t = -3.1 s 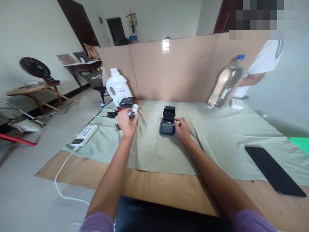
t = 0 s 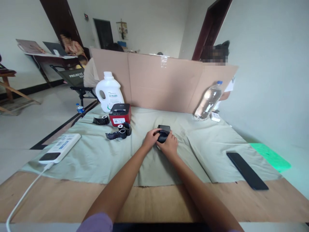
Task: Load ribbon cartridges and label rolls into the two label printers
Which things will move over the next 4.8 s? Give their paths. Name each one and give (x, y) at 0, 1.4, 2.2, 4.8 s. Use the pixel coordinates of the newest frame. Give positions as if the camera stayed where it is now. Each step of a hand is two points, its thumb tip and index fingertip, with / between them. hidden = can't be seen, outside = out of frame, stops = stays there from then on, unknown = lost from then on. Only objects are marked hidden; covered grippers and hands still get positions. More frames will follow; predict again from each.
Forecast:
small dark blue label printer: (163, 134) (195, 123) stops
red and black label printer: (120, 115) (120, 115) (155, 114) (162, 121)
left hand: (159, 133)/(162, 130) (110, 109)/(109, 107) (146, 114)/(146, 110) unknown
right hand: (157, 141)/(170, 131) (142, 119)/(143, 113) unknown

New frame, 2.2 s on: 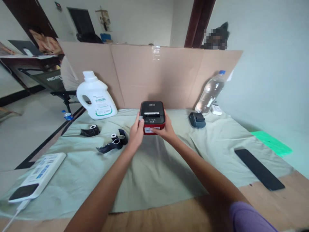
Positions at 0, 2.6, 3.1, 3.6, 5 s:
red and black label printer: (153, 117) (162, 124) (162, 127) (164, 131) (162, 134)
wide black ribbon roll: (123, 136) (123, 136) (126, 125) (156, 134) (162, 137)

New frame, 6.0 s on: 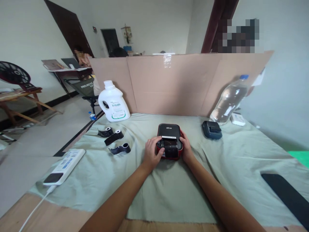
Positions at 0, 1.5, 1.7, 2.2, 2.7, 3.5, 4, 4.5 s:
red and black label printer: (169, 141) (128, 122) stops
left hand: (162, 148)/(161, 138) (123, 128)/(124, 121) (117, 128)/(114, 117) (159, 160)/(164, 156) (161, 164)/(166, 158) (160, 174)/(162, 164) (159, 179)/(161, 167) (159, 179)/(161, 167)
right hand: (179, 138)/(178, 129) (129, 130)/(134, 116) (152, 142)/(152, 131) (178, 166)/(176, 154) (185, 188)/(182, 171) (188, 199)/(185, 178) stops

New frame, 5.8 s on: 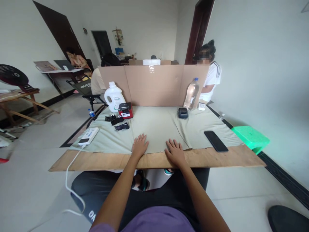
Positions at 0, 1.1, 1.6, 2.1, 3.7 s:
small dark blue label printer: (182, 113) (182, 113) (182, 113) (182, 113) (158, 122)
right hand: (166, 150)/(167, 142) (166, 150)/(167, 142) (166, 151)/(167, 143) (167, 153)/(167, 144) (154, 127)/(162, 123)

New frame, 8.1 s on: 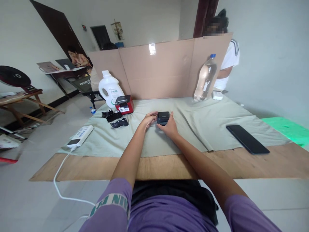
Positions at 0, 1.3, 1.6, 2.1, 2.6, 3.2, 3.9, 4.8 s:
small white roll with black strip: hidden hidden hidden (164, 117) (165, 116) (142, 110) (132, 123) (132, 123)
black ribbon roll with crinkled tail: (121, 122) (121, 122) (121, 122) (121, 122) (121, 122) (121, 122) (119, 123) (139, 122)
left hand: (159, 118)/(158, 112) (157, 119)/(160, 112) (160, 114)/(161, 110) (158, 112)/(161, 113) (163, 118)/(165, 117) (144, 111)/(142, 109) (128, 123)/(125, 120) (139, 115)/(134, 119)
right hand: (158, 125)/(172, 112) (158, 125)/(173, 112) (158, 124)/(173, 112) (158, 125)/(172, 112) (158, 125)/(172, 112) (158, 124)/(172, 112) (158, 124)/(171, 112) (153, 115)/(153, 114)

